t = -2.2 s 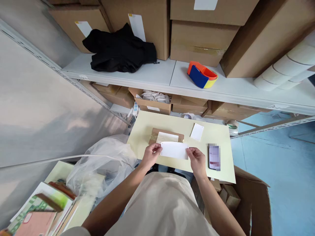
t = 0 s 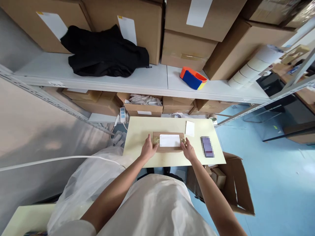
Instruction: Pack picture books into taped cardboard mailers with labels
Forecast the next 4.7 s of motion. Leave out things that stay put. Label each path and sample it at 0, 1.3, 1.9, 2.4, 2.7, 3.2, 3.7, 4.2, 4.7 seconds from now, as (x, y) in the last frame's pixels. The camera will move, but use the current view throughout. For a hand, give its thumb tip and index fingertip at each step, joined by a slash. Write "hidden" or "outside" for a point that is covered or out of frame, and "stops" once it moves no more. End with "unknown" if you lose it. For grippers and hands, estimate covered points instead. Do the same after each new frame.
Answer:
white shipping label: (170, 140) (252, 185) hidden hidden hidden hidden hidden hidden hidden
small sealed cardboard mailer: (168, 142) (254, 187) hidden hidden hidden hidden hidden hidden hidden
pink picture book: outside outside outside outside outside outside outside (112, 219) (165, 159)
left hand: (157, 144)/(151, 135) (231, 174)/(229, 161) (155, 175)/(151, 166) outside outside outside outside outside/(105, 225) (158, 172)/(158, 170)
right hand: (182, 143)/(185, 138) (253, 192)/(252, 186) (173, 164)/(170, 155) (101, 230)/(96, 233) outside outside outside (108, 206)/(111, 198) (174, 146)/(170, 145)

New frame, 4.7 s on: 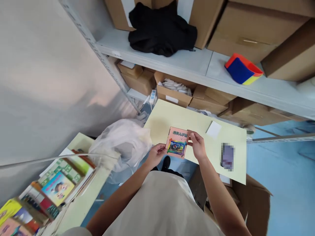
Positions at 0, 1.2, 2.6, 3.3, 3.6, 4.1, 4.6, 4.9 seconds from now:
pink picture book: (177, 142) (196, 132) (192, 132) (194, 133) (189, 129) (166, 113) (163, 111) (162, 108)
left hand: (168, 150)/(168, 149) (188, 137)/(187, 138) (186, 136)/(184, 136) (188, 140)/(185, 133) (181, 134)/(180, 127) (159, 117)/(160, 115) (155, 114)/(157, 112) (157, 112)/(158, 109)
right hand: (191, 133)/(186, 132) (209, 124)/(206, 123) (204, 137)/(199, 134) (205, 138)/(201, 134) (200, 124)/(198, 121) (169, 109)/(171, 108) (167, 110)/(168, 107) (171, 115)/(173, 113)

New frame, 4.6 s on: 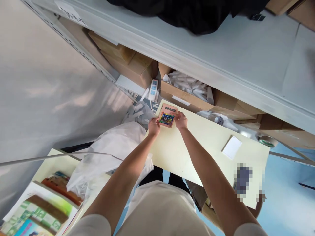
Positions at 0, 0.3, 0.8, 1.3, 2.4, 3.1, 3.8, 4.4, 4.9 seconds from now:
orange and blue tape dispenser: outside outside outside outside (218, 166) (224, 168) stops
white foam wrapping sheet: hidden hidden hidden hidden hidden hidden hidden (122, 178) (101, 202)
left hand: (158, 123)/(161, 119) (162, 125)/(163, 119) (299, 138)/(299, 128) outside (219, 181)/(218, 166) (200, 175)/(197, 166) (125, 203)/(123, 191) (120, 189)/(120, 181) (95, 199)/(92, 191)
right hand: (175, 117)/(176, 112) (182, 132)/(184, 126) outside unknown

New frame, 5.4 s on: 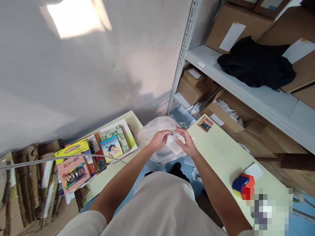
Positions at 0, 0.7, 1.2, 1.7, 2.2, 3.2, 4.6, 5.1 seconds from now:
pink picture book: (206, 124) (206, 124) (206, 124) (206, 124) (206, 124) (206, 124) (218, 162) (216, 165)
white foam wrapping sheet: (174, 143) (226, 159) (248, 171) (218, 161) (212, 155) (212, 154) (210, 151) (209, 155)
left hand: (167, 137)/(174, 133) (229, 154)/(227, 150) (244, 160)/(240, 159) (207, 142)/(210, 135) (205, 149)/(198, 137) (201, 144)/(203, 138) (210, 160)/(213, 158) (210, 167)/(216, 163)
right hand: (175, 141)/(173, 135) (234, 153)/(233, 152) (252, 166)/(250, 163) (233, 166)/(235, 163) (214, 168)/(219, 160) (215, 168)/(220, 162) (223, 169)/(222, 169) (221, 175)/(226, 173)

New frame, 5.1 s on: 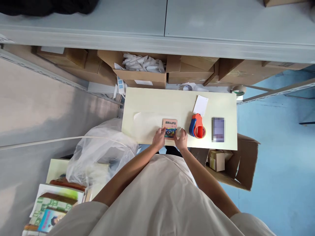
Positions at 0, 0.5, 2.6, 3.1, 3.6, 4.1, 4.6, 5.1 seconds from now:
pink picture book: (170, 129) (170, 129) (156, 121) (145, 110) (133, 95) (133, 99) stops
white foam wrapping sheet: (158, 127) (156, 127) (157, 120) (145, 109) (133, 94) (134, 97) stops
left hand: (163, 138)/(167, 129) (164, 139)/(166, 129) (150, 128)/(150, 128) (145, 122)/(144, 117) (132, 107)/(130, 101) (142, 130)/(141, 124) (125, 184)/(120, 177) outside
right hand: (176, 136)/(180, 129) (174, 131)/(176, 129) (155, 130)/(157, 125) (154, 122)/(153, 117) (141, 108)/(141, 102) (159, 137)/(160, 133) (138, 160)/(140, 156) outside

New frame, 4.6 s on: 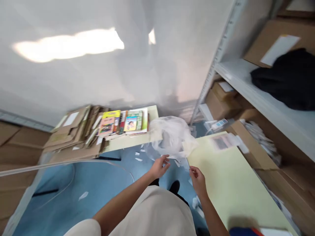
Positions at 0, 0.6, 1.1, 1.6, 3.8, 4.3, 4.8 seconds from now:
foldable cardboard mailer with white sticker: (68, 126) (68, 126) (66, 126) (72, 127) (228, 192) (232, 195) (237, 197)
left hand: (170, 165)/(171, 157) (84, 158)/(85, 156) unknown
right hand: (190, 170)/(189, 168) (95, 156)/(96, 154) (68, 135)/(72, 130) (72, 126)/(81, 123) unknown

